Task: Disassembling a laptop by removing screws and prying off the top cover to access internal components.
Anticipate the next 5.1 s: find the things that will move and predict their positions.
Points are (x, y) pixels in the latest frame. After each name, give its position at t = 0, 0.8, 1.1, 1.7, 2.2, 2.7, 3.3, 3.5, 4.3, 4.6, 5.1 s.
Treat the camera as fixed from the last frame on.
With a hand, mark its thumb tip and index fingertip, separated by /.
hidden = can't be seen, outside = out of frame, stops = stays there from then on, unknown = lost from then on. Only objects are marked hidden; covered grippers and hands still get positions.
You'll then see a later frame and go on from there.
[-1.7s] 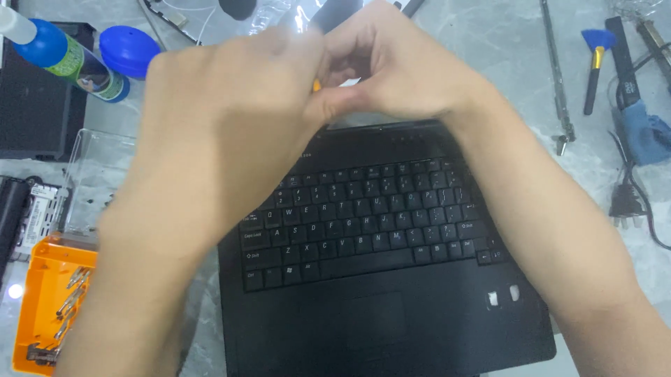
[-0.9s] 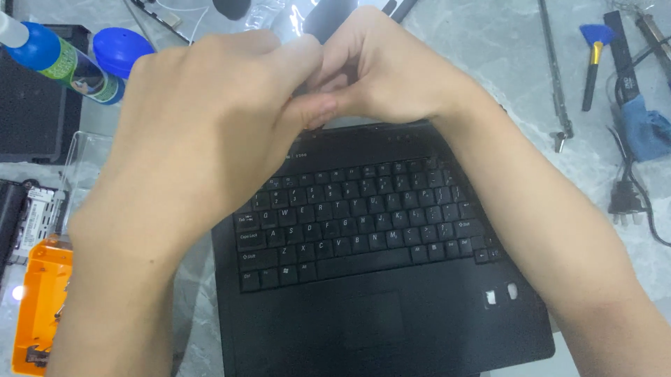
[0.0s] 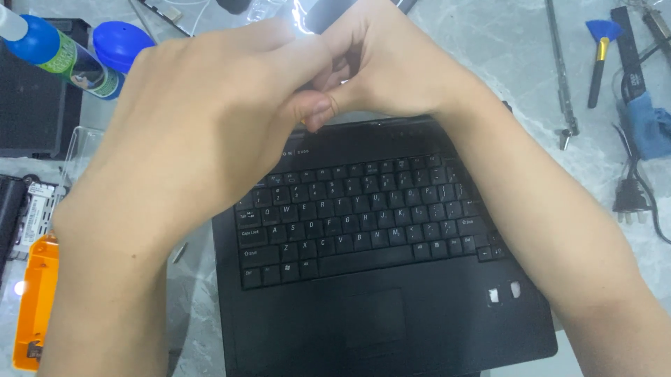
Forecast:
left hand: (297, 92)/(321, 74) (288, 98)/(276, 116) (336, 88)/(298, 100) (330, 85)/(324, 63) (336, 81)/(286, 80) (322, 71)/(277, 89) (334, 95)/(322, 69) (317, 102)/(326, 67) (313, 112)/(318, 90) (281, 104)/(316, 75) (301, 100)/(312, 82)
right hand: (305, 123)/(301, 112) (296, 139)/(286, 110) (300, 140)/(293, 105) (298, 135)/(283, 112) (303, 144)/(288, 120) (294, 127)/(298, 120) (293, 132)/(285, 108) (309, 125)/(303, 116) (308, 130)/(310, 119) (310, 136)/(289, 117) (302, 127)/(288, 115)

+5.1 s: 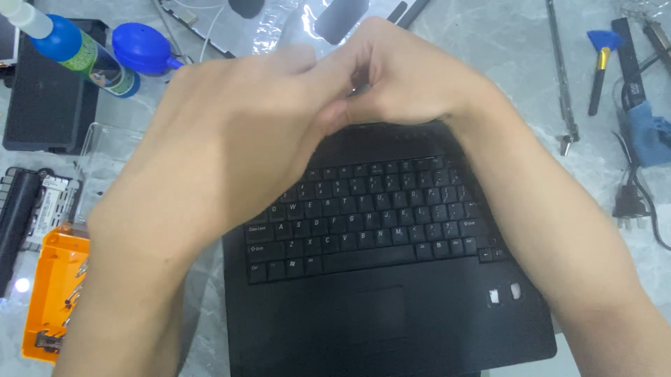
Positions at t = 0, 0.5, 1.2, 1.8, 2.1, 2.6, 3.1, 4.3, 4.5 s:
orange and black screwdriver: hidden (329, 102) (326, 93) (320, 95) (321, 99) (328, 91) (316, 94) (326, 104) (327, 90)
left hand: (311, 101)/(322, 84) (352, 113)/(324, 85) (322, 95)/(303, 102) (325, 97)/(298, 101) (358, 123)/(326, 75) (373, 106)/(292, 102) (349, 92)/(295, 109) (359, 107)/(334, 71) (342, 101)/(290, 102)
right hand: (311, 127)/(297, 115) (321, 136)/(312, 125) (322, 122)/(315, 124) (324, 121)/(325, 126) (317, 134)/(311, 126) (312, 133)/(317, 130) (322, 135)/(309, 128) (345, 126)/(306, 125) (322, 125)/(354, 131)

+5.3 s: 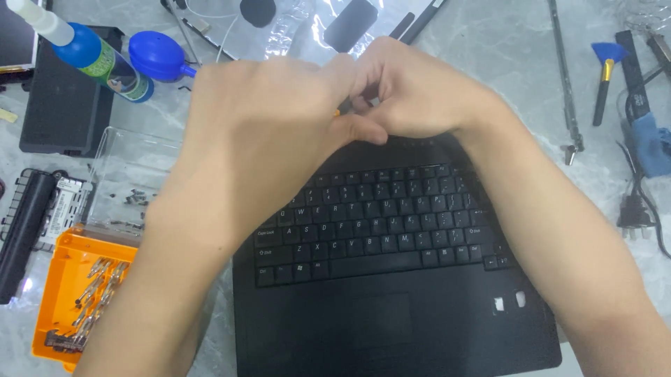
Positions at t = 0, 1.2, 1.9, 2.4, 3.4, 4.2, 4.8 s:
orange and black screwdriver: (339, 111) (341, 97) (341, 112) (341, 105) (334, 113) (342, 94) (346, 96)
left hand: (375, 126)/(336, 98) (341, 95)/(307, 108) (372, 130)/(330, 96) (376, 135)/(329, 100) (372, 131)/(319, 105) (381, 115)/(314, 91) (376, 110)/(333, 89)
right hand: (361, 130)/(339, 140) (336, 135)/(331, 137) (348, 124)/(317, 135) (360, 123)/(324, 130) (351, 124)/(324, 139) (322, 137)/(322, 135) (331, 139)/(325, 130)

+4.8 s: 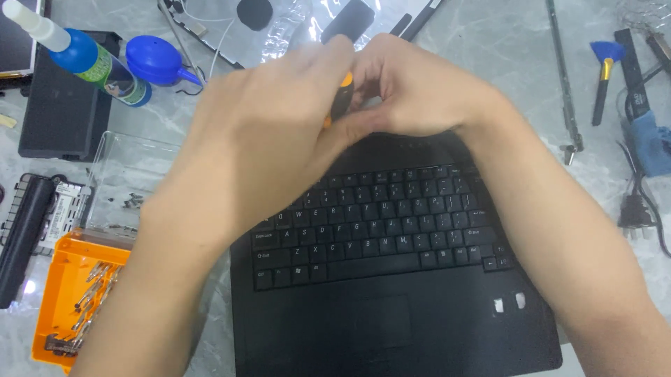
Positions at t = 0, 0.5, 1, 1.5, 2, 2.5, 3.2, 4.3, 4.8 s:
orange and black screwdriver: (341, 99) (346, 93) (343, 96) (338, 119) (342, 99) (334, 113) (324, 99) hidden hidden
left hand: (371, 114)/(327, 93) (365, 107)/(330, 94) (356, 103)/(337, 98) (334, 128)/(307, 132) (353, 101)/(327, 98) (357, 114)/(326, 108) (371, 125)/(306, 107) unknown
right hand: (327, 142)/(321, 133) (329, 134)/(329, 132) (336, 129)/(320, 139) (345, 131)/(326, 142) (363, 121)/(399, 110) (331, 133)/(368, 139) (335, 132)/(338, 140) (287, 140)/(286, 139) (131, 197)/(122, 195)

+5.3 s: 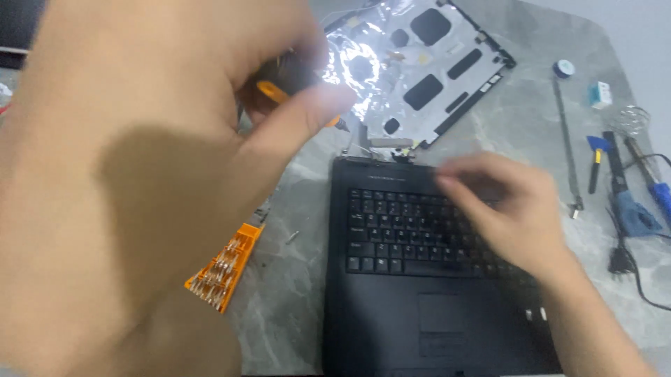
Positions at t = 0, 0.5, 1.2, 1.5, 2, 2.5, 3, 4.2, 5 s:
orange and black screwdriver: hidden (281, 238) (293, 262) stops
black laptop top cover with keyboard: (440, 267) (440, 267) (440, 267) (436, 269) (438, 270) (443, 273) (455, 278) (504, 248) (574, 84)
right hand: (441, 185)/(437, 176) (591, 304)/(588, 296) (568, 321)/(564, 298) (567, 308)/(557, 285) (575, 306)/(562, 286) (580, 310)/(569, 289) (604, 318)/(587, 295) outside outside

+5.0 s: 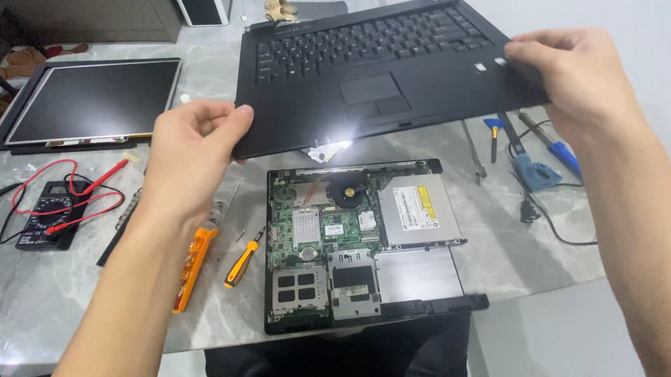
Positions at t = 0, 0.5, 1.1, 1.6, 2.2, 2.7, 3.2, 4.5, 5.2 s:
black laptop top cover with keyboard: (375, 75) (348, 68) (329, 90) (328, 93) (332, 93) (340, 88) (341, 93) stops
left hand: (248, 111)/(250, 121) (298, 130)/(288, 132) (306, 140)/(300, 147) (307, 139)/(301, 147) (304, 130)/(288, 139) (300, 114)/(280, 117) (295, 117)/(270, 113) (250, 276)/(244, 266) (246, 272)/(238, 254)
right hand: (504, 51)/(502, 50) (427, 27)/(425, 22) (381, 49)/(380, 46) (383, 59)/(382, 58) (403, 77)/(407, 71) (415, 96)/(421, 90) (418, 107)/(424, 104) (487, 205)/(479, 206) (485, 204)/(477, 207)

